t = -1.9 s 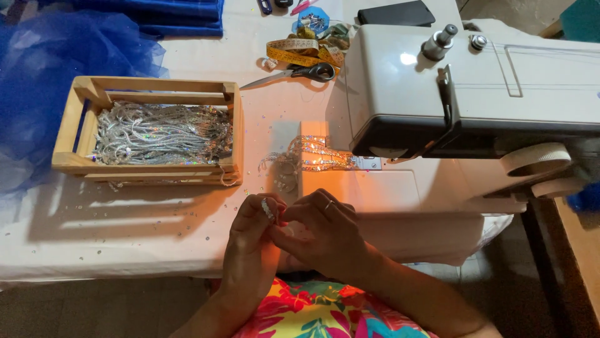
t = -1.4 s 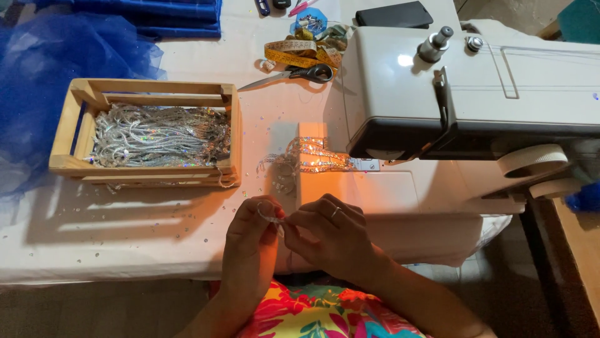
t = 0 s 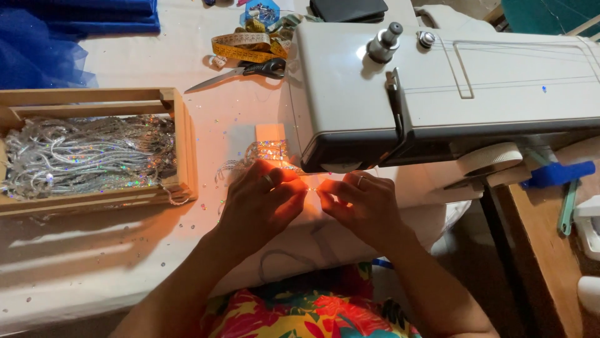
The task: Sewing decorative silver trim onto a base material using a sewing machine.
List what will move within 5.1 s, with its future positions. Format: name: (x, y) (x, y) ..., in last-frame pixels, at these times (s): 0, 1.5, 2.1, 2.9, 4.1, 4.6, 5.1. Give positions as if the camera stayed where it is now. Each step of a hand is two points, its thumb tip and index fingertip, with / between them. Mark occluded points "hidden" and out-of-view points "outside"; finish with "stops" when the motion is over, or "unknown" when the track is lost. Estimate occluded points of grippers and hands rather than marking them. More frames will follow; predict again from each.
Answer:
sheer pale blue ribbon: (319, 230) (319, 230) (319, 230) (322, 197) (326, 195) stops
left hand: (305, 186)/(299, 192) (301, 182)/(285, 206) (299, 181)/(290, 206) (298, 186)/(302, 208) (325, 202)/(310, 196) stops

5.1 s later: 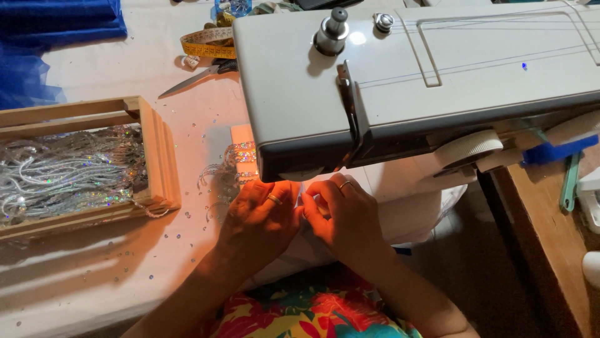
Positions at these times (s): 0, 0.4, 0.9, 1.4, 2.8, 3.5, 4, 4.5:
left hand: (303, 203)/(290, 198) (304, 204)/(288, 199) (305, 204)/(291, 193) (300, 210)/(294, 202) (285, 202)/(293, 189) (291, 202)/(298, 182) (291, 203)/(297, 183) (306, 207)/(297, 183)
right hand: (306, 198)/(314, 194) (305, 199)/(312, 195) (304, 197)/(309, 191) (304, 199)/(309, 194) (309, 245)/(328, 230) (317, 229)/(320, 219) (316, 237)/(313, 232) (311, 236)/(309, 230)

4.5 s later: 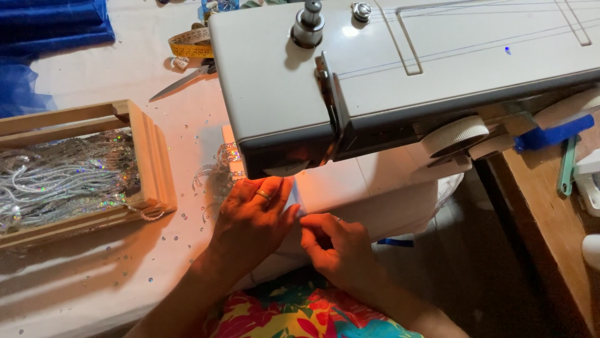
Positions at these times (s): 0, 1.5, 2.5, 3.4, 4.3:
left hand: (299, 203)/(289, 179) (295, 204)/(293, 183) (287, 218)/(282, 209) (284, 230)/(290, 213) (293, 239)/(290, 220)
right hand: (306, 232)/(303, 226) (319, 197)/(303, 187) (310, 188)/(296, 179) (316, 194)/(298, 180) (321, 194)/(317, 188)

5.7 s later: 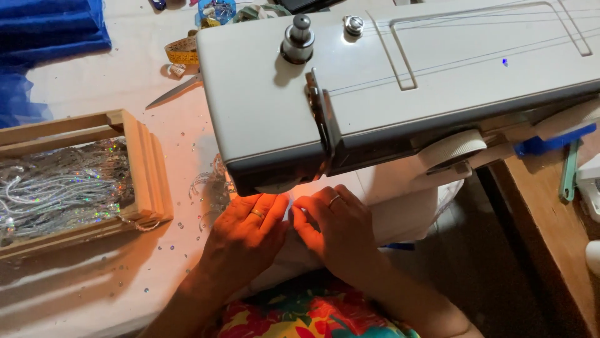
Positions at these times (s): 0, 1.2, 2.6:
right hand: (300, 208)/(306, 209) (302, 228)/(309, 203) (310, 235)/(306, 222)

